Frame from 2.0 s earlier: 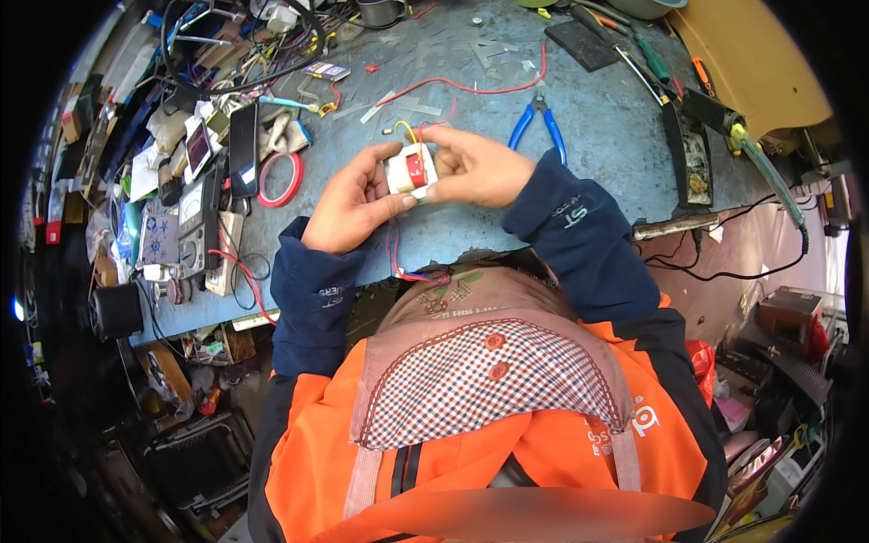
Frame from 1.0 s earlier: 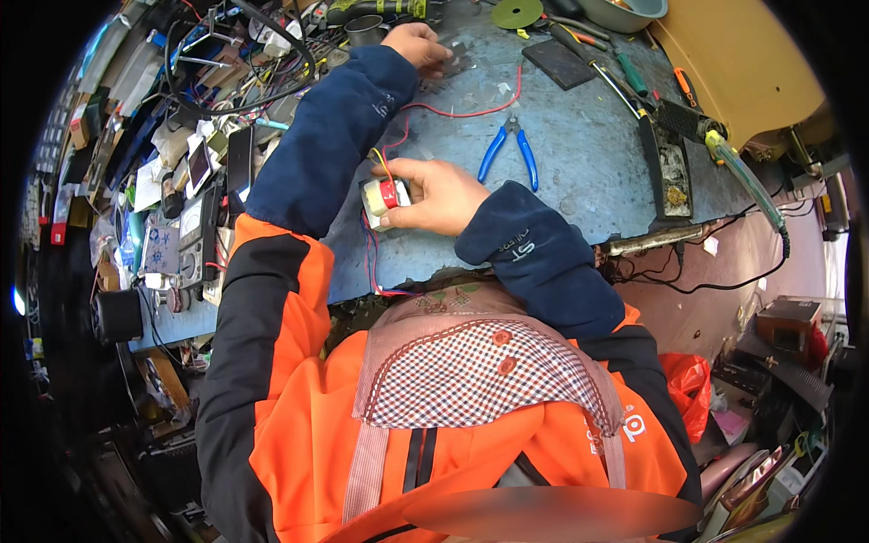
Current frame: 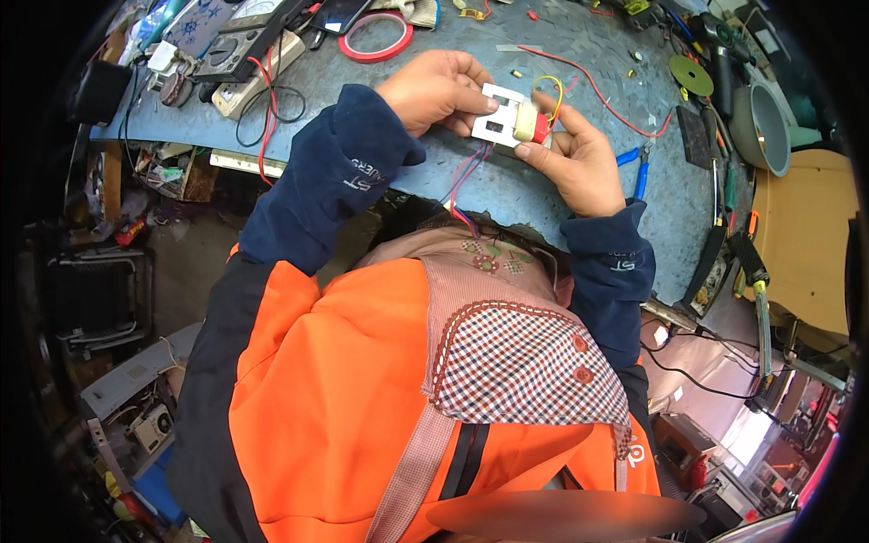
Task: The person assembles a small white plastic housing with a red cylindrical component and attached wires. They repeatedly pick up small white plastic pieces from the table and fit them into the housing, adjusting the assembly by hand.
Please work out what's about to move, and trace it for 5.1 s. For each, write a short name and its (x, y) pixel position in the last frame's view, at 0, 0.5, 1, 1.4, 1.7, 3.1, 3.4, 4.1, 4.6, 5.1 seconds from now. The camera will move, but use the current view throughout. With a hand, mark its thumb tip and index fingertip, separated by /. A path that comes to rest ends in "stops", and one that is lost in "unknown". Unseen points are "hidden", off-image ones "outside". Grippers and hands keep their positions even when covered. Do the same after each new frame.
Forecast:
small transformer with red and cream coil and wires: (530, 124) (525, 120) (524, 130) (515, 127) (522, 130) (521, 116) (519, 116) (511, 111) stops
E-shaped lamination plate: hidden hidden hidden hidden hidden (616, 120) (563, 143) (545, 125) (542, 126) (528, 121)
left hand: (498, 103)/(493, 93) (499, 100)/(506, 79) (509, 112)/(517, 94) (496, 145)/(514, 106) (504, 155)/(524, 98) (507, 144)/(525, 94) (505, 142)/(521, 95) (499, 141)/(516, 93) stops
right hand: (519, 150)/(530, 99) (522, 150)/(526, 93) (536, 152)/(524, 94) (538, 160)/(540, 108) (630, 118)/(647, 94) (631, 109)/(619, 92) (578, 137)/(575, 106) (550, 122)/(553, 100) (545, 119)/(548, 100) (529, 116)/(535, 97)

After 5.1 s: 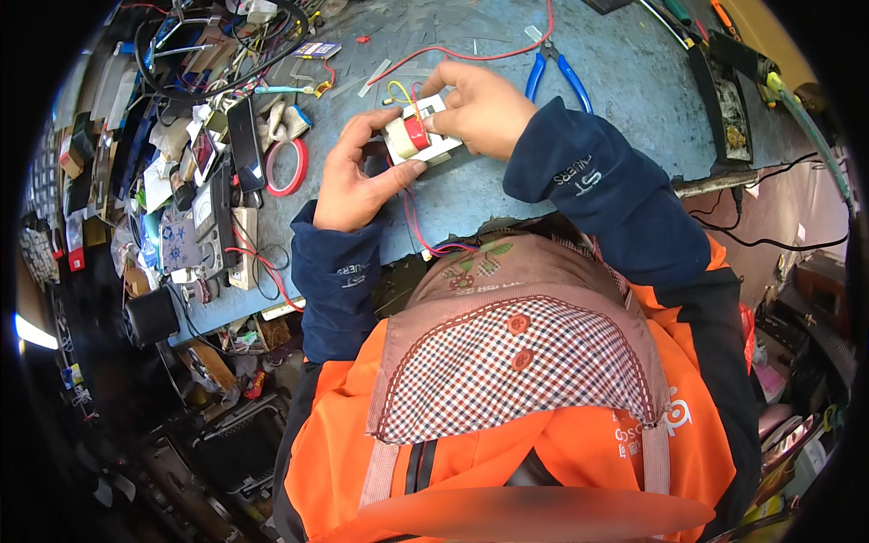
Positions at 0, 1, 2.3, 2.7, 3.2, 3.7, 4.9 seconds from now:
E-shaped lamination plate: hidden hidden (335, 105) (393, 148) (398, 140) (405, 137) hidden
left hand: (420, 169)/(401, 115) (422, 179)/(400, 109) (324, 114)/(326, 97) (377, 150)/(384, 146) (387, 138)/(386, 141) (396, 134)/(391, 128) (404, 155)/(386, 102)
right hand: (426, 123)/(422, 100) (432, 161)/(405, 109) (431, 164)/(407, 122) (436, 159)/(411, 110) (444, 149)/(417, 102) (444, 149)/(417, 103) (429, 4)/outside

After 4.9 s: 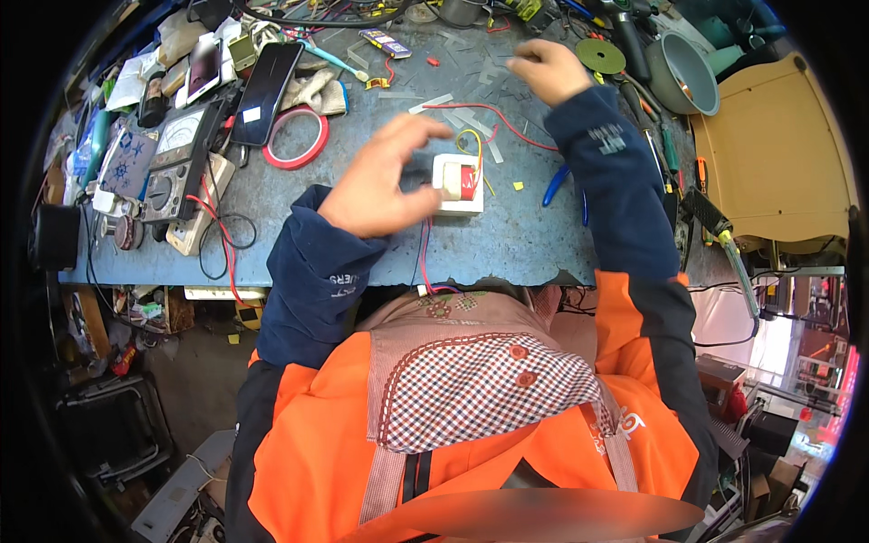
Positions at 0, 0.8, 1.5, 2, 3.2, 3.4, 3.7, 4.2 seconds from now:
small transformer with red and cream coil and wires: (458, 182) (449, 183) (439, 178) (439, 178) (437, 178) (436, 179) (438, 192) (441, 194)
E-shaped lamination plate: hidden (506, 123) (471, 183) (458, 181) (459, 183) (462, 187) (460, 199) (453, 198)
left hand: (439, 192)/(445, 136) (448, 216)/(445, 165) (436, 209)/(435, 156) (435, 210)/(436, 156) (430, 206)/(435, 138) (430, 211)/(424, 146) (456, 228)/(452, 140) (454, 218)/(453, 147)
right hand: (500, 68)/(509, 55) (518, 119)/(504, 109) (477, 173)/(467, 151) (463, 170)/(456, 148) (467, 173)/(457, 154) (472, 184)/(458, 155) (462, 205)/(444, 168) (454, 204)/(446, 180)

